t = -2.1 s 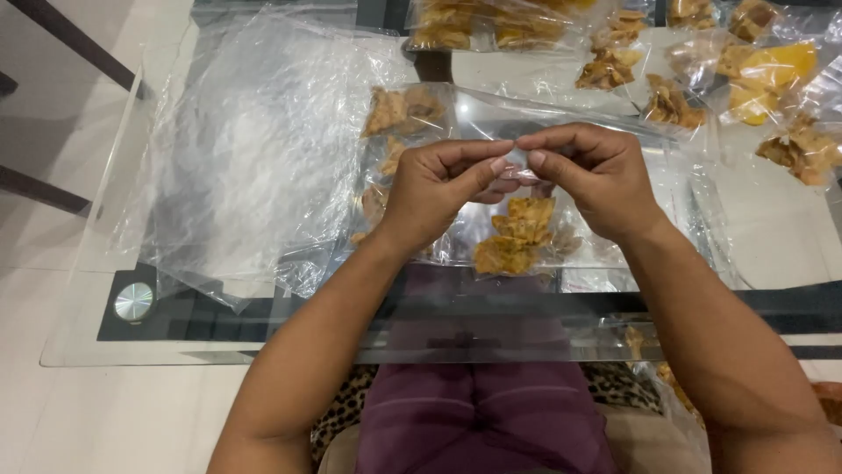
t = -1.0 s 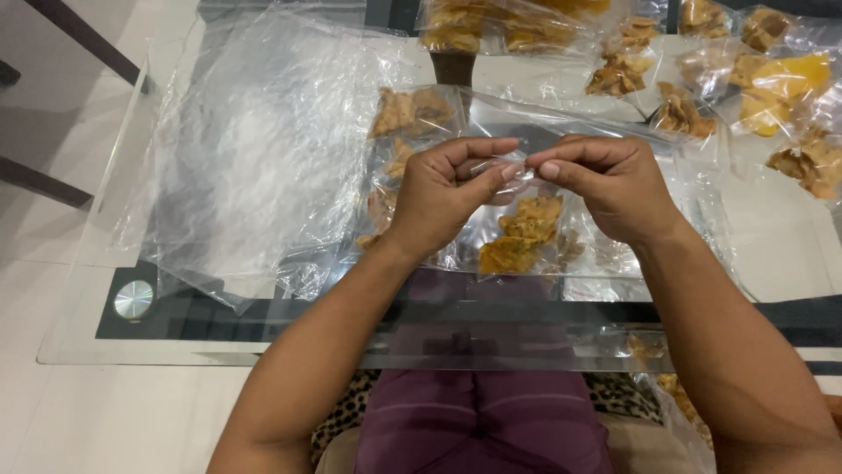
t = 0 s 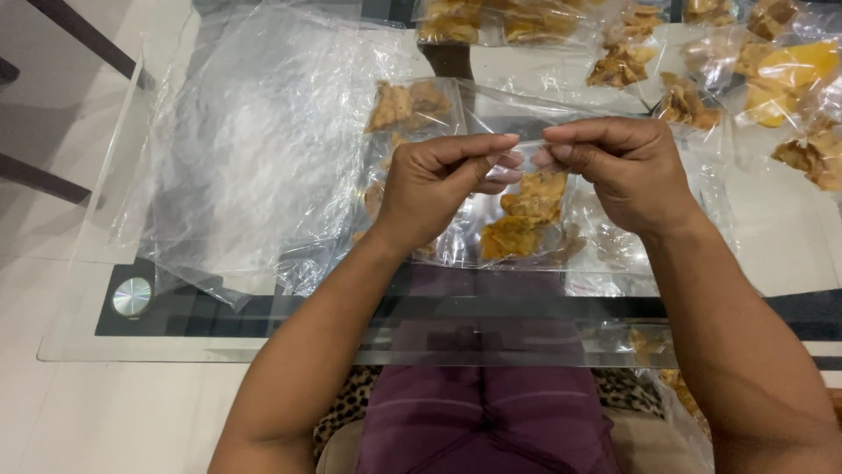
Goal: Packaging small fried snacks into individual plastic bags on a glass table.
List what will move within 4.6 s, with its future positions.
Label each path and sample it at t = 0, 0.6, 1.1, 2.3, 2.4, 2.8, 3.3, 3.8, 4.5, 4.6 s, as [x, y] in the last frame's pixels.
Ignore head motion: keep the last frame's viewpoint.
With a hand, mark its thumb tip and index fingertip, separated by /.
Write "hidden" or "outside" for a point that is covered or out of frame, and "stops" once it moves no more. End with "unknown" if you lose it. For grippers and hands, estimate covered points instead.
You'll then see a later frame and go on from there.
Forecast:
small clear bag of golden fried snacks: [524, 211] [521, 211] [518, 205] [518, 188] [518, 185] [514, 184] [501, 122] [514, 110] [579, 58] [568, 76]
left hand: [497, 154]/[512, 134] [475, 164]/[504, 140] [503, 163]/[505, 126] [479, 156]/[498, 131] [483, 151]/[497, 119] [503, 150]/[501, 135] [507, 151]/[511, 141] [551, 185]/[558, 163] [532, 210]/[511, 130] [540, 220]/[519, 145]
right hand: [554, 149]/[548, 128] [553, 154]/[540, 138] [542, 162]/[535, 130] [546, 144]/[542, 129] [550, 143]/[546, 129] [546, 147]/[535, 148] [549, 146]/[532, 166] [557, 131]/[559, 155] [621, 85]/[628, 79] [617, 88]/[623, 80]

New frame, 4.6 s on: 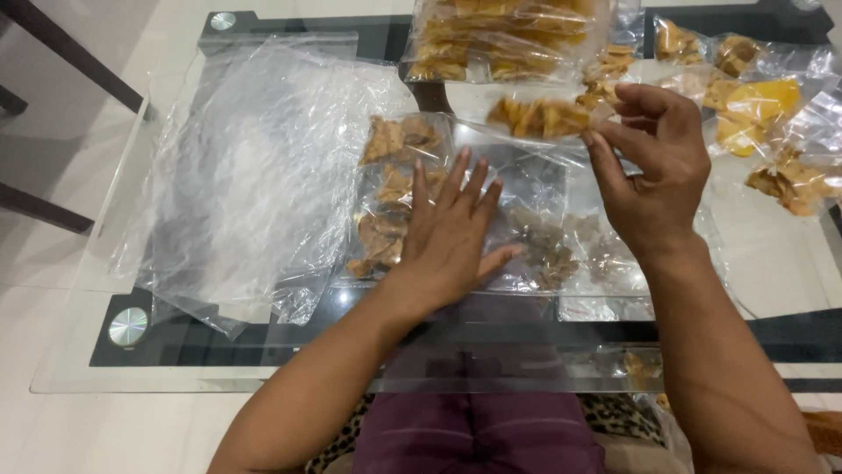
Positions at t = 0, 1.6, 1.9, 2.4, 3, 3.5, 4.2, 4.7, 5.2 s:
small clear bag of golden fried snacks: [542, 117] [684, 75] [777, 116] [774, 178] [751, 202] [660, 215] [762, 162] stops
left hand: [524, 248]/[502, 177] [527, 252]/[536, 245] [539, 255]/[532, 248] [539, 242]/[532, 234] [498, 201]/[493, 181] [478, 184]/[462, 149] [536, 191]/[530, 174] [627, 151]/[640, 153] [670, 208]/[718, 197]
right hand: [587, 128]/[592, 121] [762, 96]/[754, 103] outside outside [814, 206]/[807, 214] [712, 190]/[706, 204] [833, 159]/[834, 175] [837, 167]/[836, 172] [832, 179]/[838, 182]

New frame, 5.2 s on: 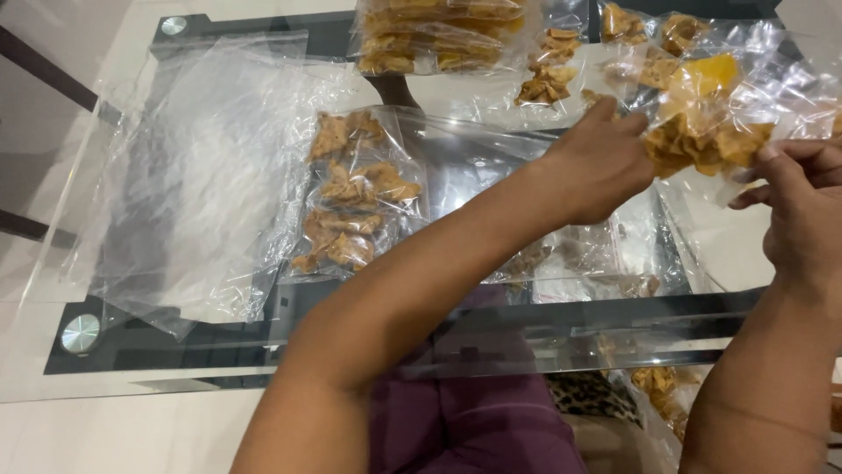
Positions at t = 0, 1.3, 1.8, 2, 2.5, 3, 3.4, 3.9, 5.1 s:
small clear bag of golden fried snacks: [705, 142] [458, 235] [429, 242] [437, 252] [421, 256] [439, 251] [445, 258] [388, 263] [388, 263]
small clear bag of tan fried snacks: [545, 86] [545, 86] [545, 86] [545, 86] [545, 86] [545, 86] [545, 86] [545, 86] [481, 205]
large clear bag holding snack packets: [480, 191] [461, 206] [453, 208] stops
left hand: [607, 188]/[650, 174] [401, 203]/[387, 157] [415, 226]/[387, 163] [416, 226]/[388, 162] [428, 228]/[399, 163] [479, 268]/[462, 193] [486, 264]/[477, 204] [483, 263]/[477, 200] [439, 194]/[431, 130]
right hand: [766, 151]/[772, 154] [519, 212]/[516, 215] [497, 236]/[501, 235] [503, 240]/[505, 241] [488, 236]/[491, 257] [481, 239]/[482, 236] [479, 243]/[474, 240] [657, 143]/[642, 152] [545, 86]/[541, 91]

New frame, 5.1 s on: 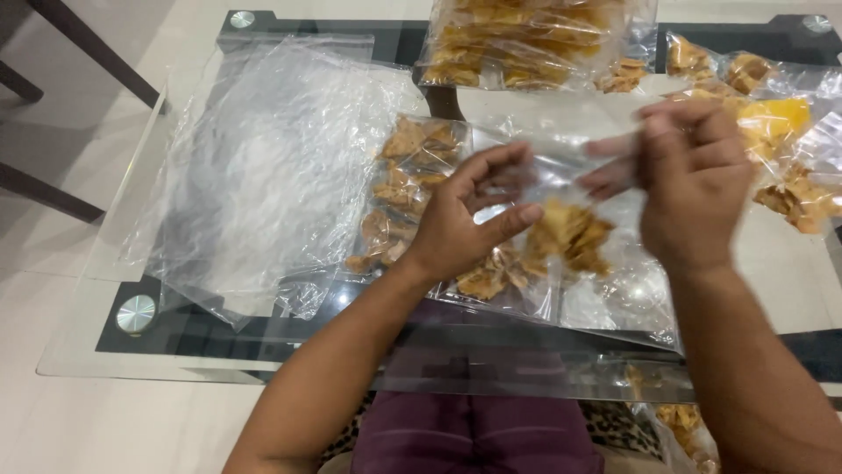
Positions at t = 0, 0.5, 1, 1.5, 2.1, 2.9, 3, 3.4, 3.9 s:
small clear bag of tan fried snacks: [568, 226] [530, 236] [520, 251] [522, 253] [518, 254] [525, 251] stops
left hand: [537, 212]/[525, 147] [526, 186]/[525, 172] [518, 182]/[521, 166] [502, 182]/[521, 166] [516, 185]/[512, 166] [515, 188]/[521, 170] [513, 187]/[519, 169] [503, 185]/[517, 167] [491, 191]/[514, 173]
right hand: [652, 115]/[647, 120] [546, 187]/[551, 171] [552, 180]/[548, 165] [560, 180]/[551, 168] [557, 196]/[545, 186] [550, 192]/[546, 176] [552, 188]/[547, 171] [559, 184]/[556, 169] [560, 186]/[550, 172]

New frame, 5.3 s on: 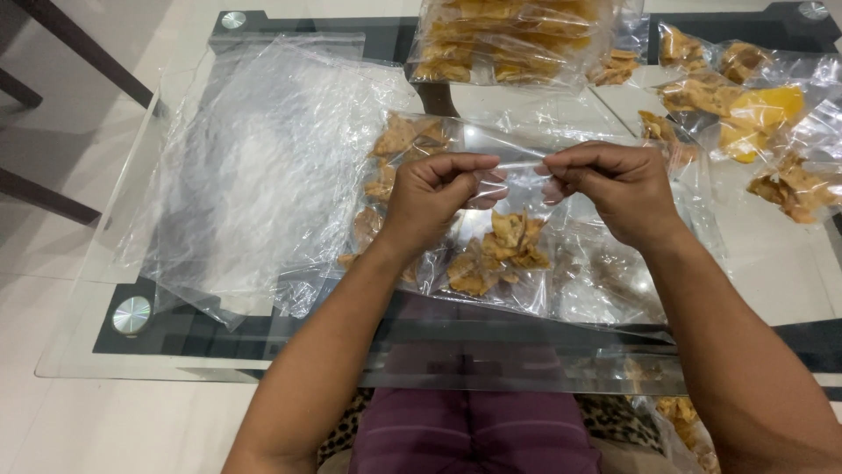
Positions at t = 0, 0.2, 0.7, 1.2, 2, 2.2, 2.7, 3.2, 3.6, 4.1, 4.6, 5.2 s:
small clear bag of tan fried snacks: [516, 229] [515, 229] [513, 228] [518, 225] [517, 224] [520, 223] [522, 220] [513, 160] [529, 133] [701, 44] [774, 181] [572, 195]
left hand: [481, 175]/[495, 153] [477, 179]/[492, 155] [494, 178]/[493, 152] [487, 181]/[493, 160] [492, 182]/[493, 165] [493, 183]/[494, 165] [502, 186]/[501, 180] [517, 189]/[510, 181] [556, 227]/[550, 203] [538, 238]/[538, 226] [541, 223]/[541, 200] [539, 227]/[549, 198]
right hand: [555, 170]/[551, 158] [554, 172]/[547, 159] [548, 176]/[542, 155] [545, 180]/[543, 165] [542, 181]/[537, 167] [541, 184]/[540, 170] [541, 175]/[539, 170] [553, 169]/[540, 190] [563, 154]/[562, 167] [733, 66]/[726, 79] [801, 167]/[781, 164] [619, 189]/[615, 187]

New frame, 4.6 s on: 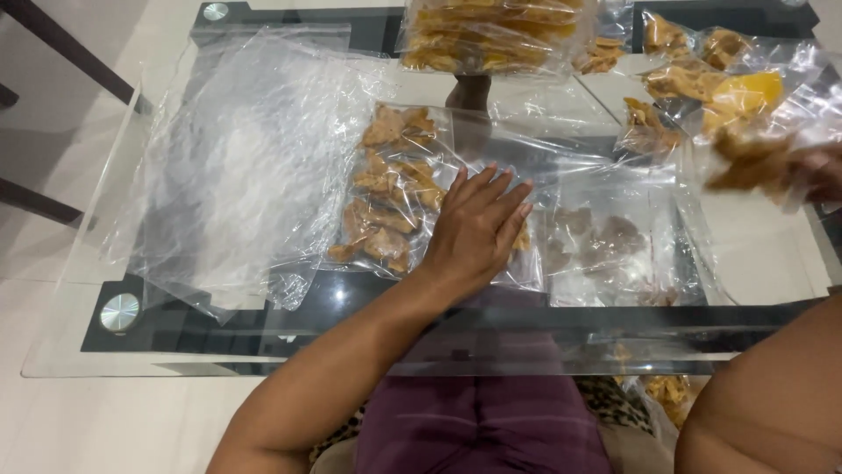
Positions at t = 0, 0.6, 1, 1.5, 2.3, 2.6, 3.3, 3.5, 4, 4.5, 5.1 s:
small clear bag of golden fried snacks: [522, 242] [522, 242] [522, 242] [522, 242] [522, 242] [496, 258] [500, 258] [504, 250] stops
small clear bag of tan fried snacks: [755, 163] [559, 181] [508, 171] [494, 184] [500, 189] [500, 189] [500, 189] hidden hidden hidden hidden
small clear bag of brown fried snacks: [649, 129] [649, 129] [649, 129] [649, 129] [649, 129] [649, 129] [649, 129] [649, 129] [649, 129] [643, 126] [613, 154]
left hand: [529, 209]/[529, 186] [528, 213]/[537, 184] [503, 188]/[484, 146] [512, 210]/[481, 157] [517, 214]/[490, 157] [523, 223]/[491, 158] [533, 225]/[505, 159] [539, 233]/[513, 172] [536, 237]/[512, 172] [538, 239]/[512, 170] [535, 220]/[506, 146]
right hand: [780, 149]/[762, 147] [606, 174]/[602, 173] [558, 180]/[549, 153] [520, 189]/[527, 182] [565, 238]/[551, 221] [536, 235]/[536, 226] [522, 231]/[518, 227] [525, 234]/[535, 241] [666, 159]/[657, 158] [640, 161]/[660, 116] [691, 125]/[676, 104]

